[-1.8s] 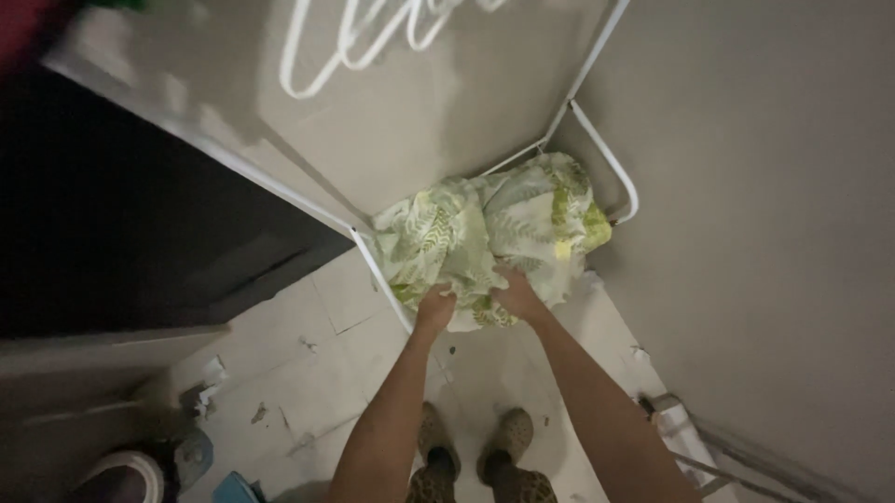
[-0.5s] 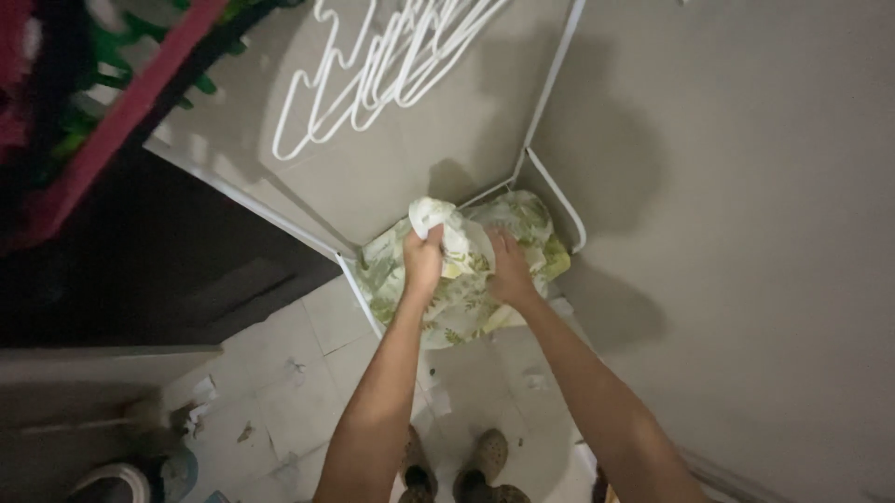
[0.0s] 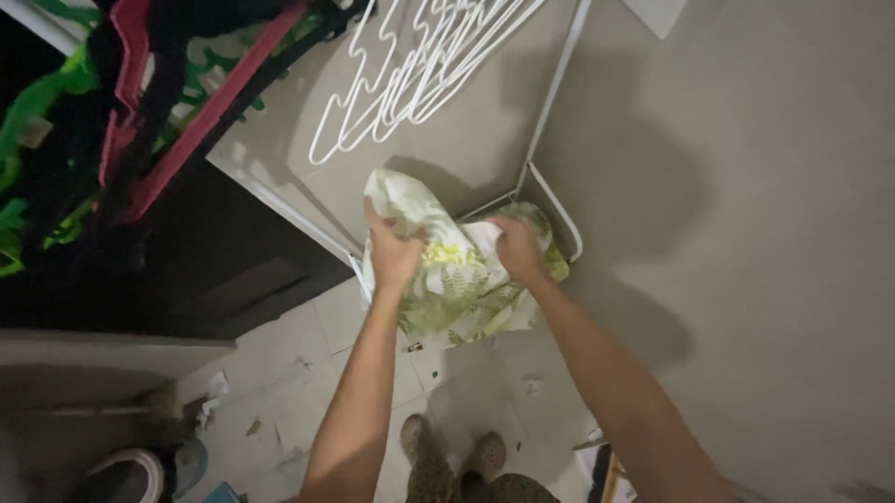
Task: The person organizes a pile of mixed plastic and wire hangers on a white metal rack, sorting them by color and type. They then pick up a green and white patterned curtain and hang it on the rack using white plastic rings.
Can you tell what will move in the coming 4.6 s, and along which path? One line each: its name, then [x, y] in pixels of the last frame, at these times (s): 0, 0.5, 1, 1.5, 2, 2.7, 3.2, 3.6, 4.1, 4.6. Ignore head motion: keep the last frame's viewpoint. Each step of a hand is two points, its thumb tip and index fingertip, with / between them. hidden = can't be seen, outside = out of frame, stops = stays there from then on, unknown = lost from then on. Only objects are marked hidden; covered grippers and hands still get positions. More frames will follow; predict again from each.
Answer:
green and white leaf-patterned curtain: [459, 265] [462, 273] [479, 253] [526, 185] [530, 205] [534, 155] [527, 152] [538, 157] [505, 135] [577, 142]
left hand: [425, 229]/[365, 201] [440, 185]/[454, 170] [473, 201]/[473, 140] [532, 53]/[531, 51] [494, 155]/[481, 95] [516, 2]/outside outside [552, 17]/[546, 8] outside outside
right hand: [505, 239]/[489, 221] [474, 214]/[476, 202] [495, 163]/[494, 155] [527, 169]/[519, 148] [545, 131]/[538, 128] [562, 118]/[546, 98] outside [555, 31]/outside [622, 39]/[615, 50] outside

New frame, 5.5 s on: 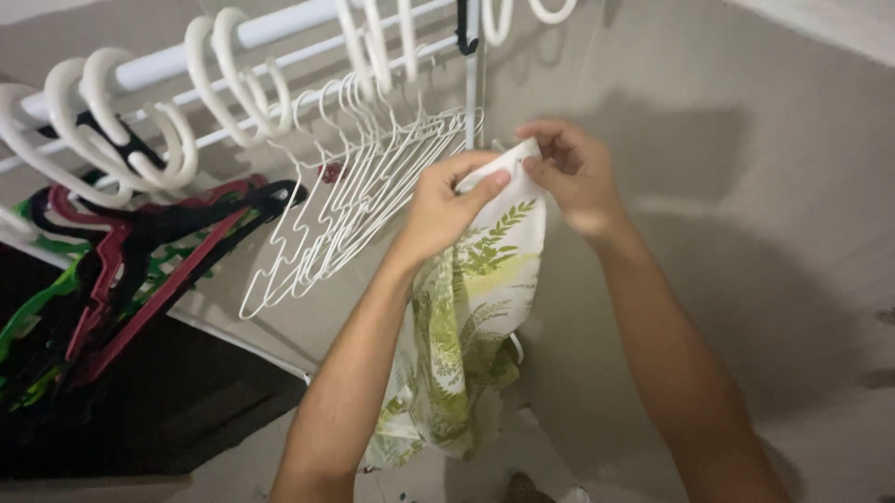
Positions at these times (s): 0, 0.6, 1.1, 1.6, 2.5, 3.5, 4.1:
green and white leaf-patterned curtain: [468, 300] [466, 278] [482, 257] [492, 258] [509, 255] [504, 255] [503, 260]
white plastic curtain ring: [552, 7] outside outside outside stops
left hand: [504, 177]/[508, 163] [528, 56]/[533, 49] [535, 18]/[538, 5] [552, 3]/outside [569, 21]/[565, 2] [544, 14]/outside [539, 30]/[539, 13]
right hand: [525, 162]/[522, 134] [586, 15]/outside outside outside outside outside [581, 0]/outside

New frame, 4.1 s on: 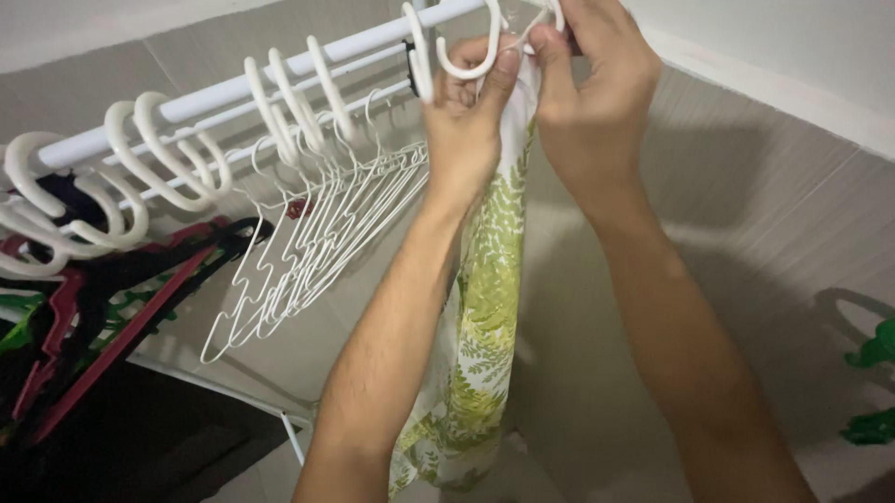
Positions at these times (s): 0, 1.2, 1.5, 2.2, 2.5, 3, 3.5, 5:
green and white leaf-patterned curtain: [482, 286] [473, 313] [465, 297] [449, 298] [450, 296] [461, 300] [468, 302] [460, 311]
white plastic curtain ring: [544, 20] [545, 41] [545, 41] [545, 41] hidden hidden hidden hidden
white plastic curtain ring: [470, 36] [470, 36] [470, 36] [470, 36] [503, 44] [509, 47] [523, 47] [517, 46]
white plastic curtain ring: [418, 50] [418, 50] [418, 50] [418, 50] [418, 50] [418, 50] [418, 50] [485, 54]
left hand: [510, 60]/[510, 43] [486, 145]/[494, 128] [457, 148]/[459, 144] [467, 116]/[464, 108] [461, 107]/[458, 86] [457, 107]/[436, 59] [472, 76]/[452, 22] [491, 133]/[458, 77]
right hand: [545, 33]/outside [505, 111]/[502, 87] [539, 80]/[539, 77] [468, 101]/[487, 50] [513, 65]/[509, 47] [513, 71]/[514, 39] [525, 76]/[520, 45] [514, 91]/[532, 57]

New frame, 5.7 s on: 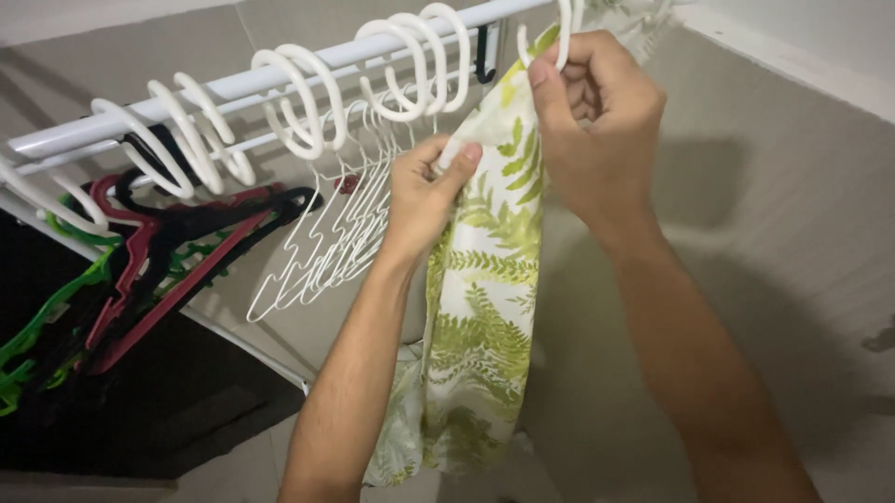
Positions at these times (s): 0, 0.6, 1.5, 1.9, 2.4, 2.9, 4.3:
green and white leaf-patterned curtain: [482, 272] [463, 278] [481, 271] [476, 266] [472, 267] [478, 278] [483, 275]
white plastic curtain ring: [547, 31] [516, 49] [581, 37] [570, 44] [552, 50] [526, 59] [520, 55]
left hand: [476, 151]/[482, 154] [478, 118]/[471, 94] [449, 162]/[445, 161] [459, 137]/[451, 133] [445, 137]/[442, 126] [501, 98]/[498, 89] [483, 100]/[487, 81]
right hand: [539, 69]/[542, 66] [506, 94]/[510, 78] [570, 64]/[569, 57] [565, 68]/[553, 53] [559, 70]/[569, 27] [532, 74]/[545, 39] [506, 88]/[534, 47]

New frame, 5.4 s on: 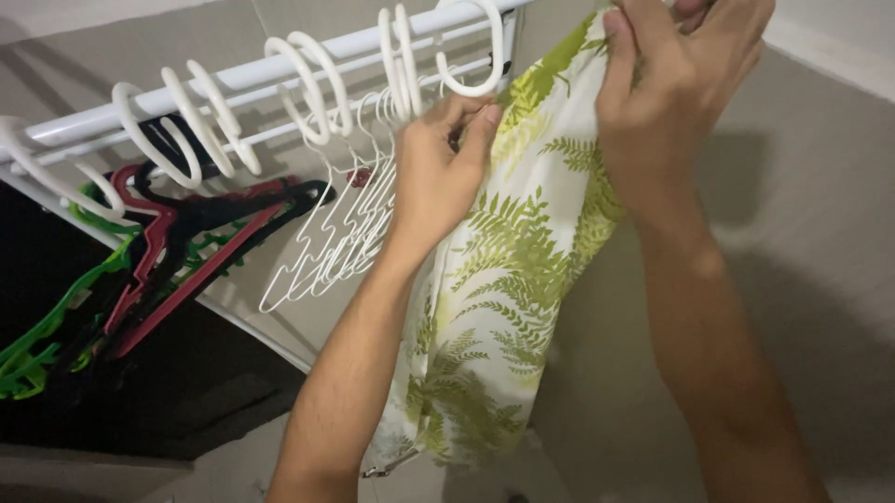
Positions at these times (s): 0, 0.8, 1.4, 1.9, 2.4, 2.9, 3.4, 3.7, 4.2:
green and white leaf-patterned curtain: [503, 258] [511, 261] [493, 261] [494, 258] [479, 260] [496, 254] stops
white plastic curtain ring: [615, 11] [640, 15] [640, 15] hidden hidden hidden hidden hidden hidden
white plastic curtain ring: [470, 46] [470, 46] [470, 46] [470, 46] [470, 46] [486, 51] [493, 49] stops
left hand: [491, 112]/[493, 104] [511, 89]/[505, 73] [474, 134]/[467, 113] [443, 148]/[446, 145] [445, 144]/[456, 129] [438, 85]/[452, 66] [465, 103]/[457, 69] [461, 104]/[457, 70] [463, 96]/[458, 57]
right hand: [618, 34]/[618, 5] [562, 84]/[549, 36] [527, 94]/[531, 33] [548, 83]/[537, 53] [524, 81]/[512, 50] [510, 65]/[520, 31] [529, 54]/[517, 22] [536, 48]/[520, 19] [528, 44]/[518, 27]

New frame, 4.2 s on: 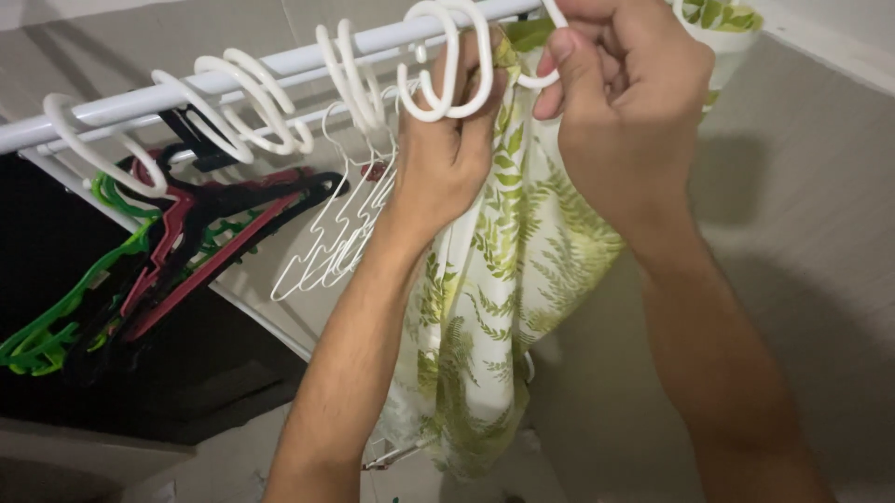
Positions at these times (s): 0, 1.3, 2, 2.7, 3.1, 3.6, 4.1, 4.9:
white plastic curtain ring: [538, 39] [514, 42] [528, 42] [531, 37] [524, 34] [583, 20] hidden hidden
left hand: [492, 86]/[489, 45] [484, 89]/[466, 45] [485, 98]/[481, 70] [486, 74]/[498, 39] [472, 103]/[491, 45] [525, 84]/[526, 24] [526, 87]/[526, 81] [459, 136]/[457, 136]
right hand: [565, 33]/[556, 15] [536, 49]/[540, 10] [555, 38]/outside [545, 34]/[532, 10] [511, 70]/outside [575, 60]/outside [581, 69]/[572, 20] [592, 59]/[563, 43]

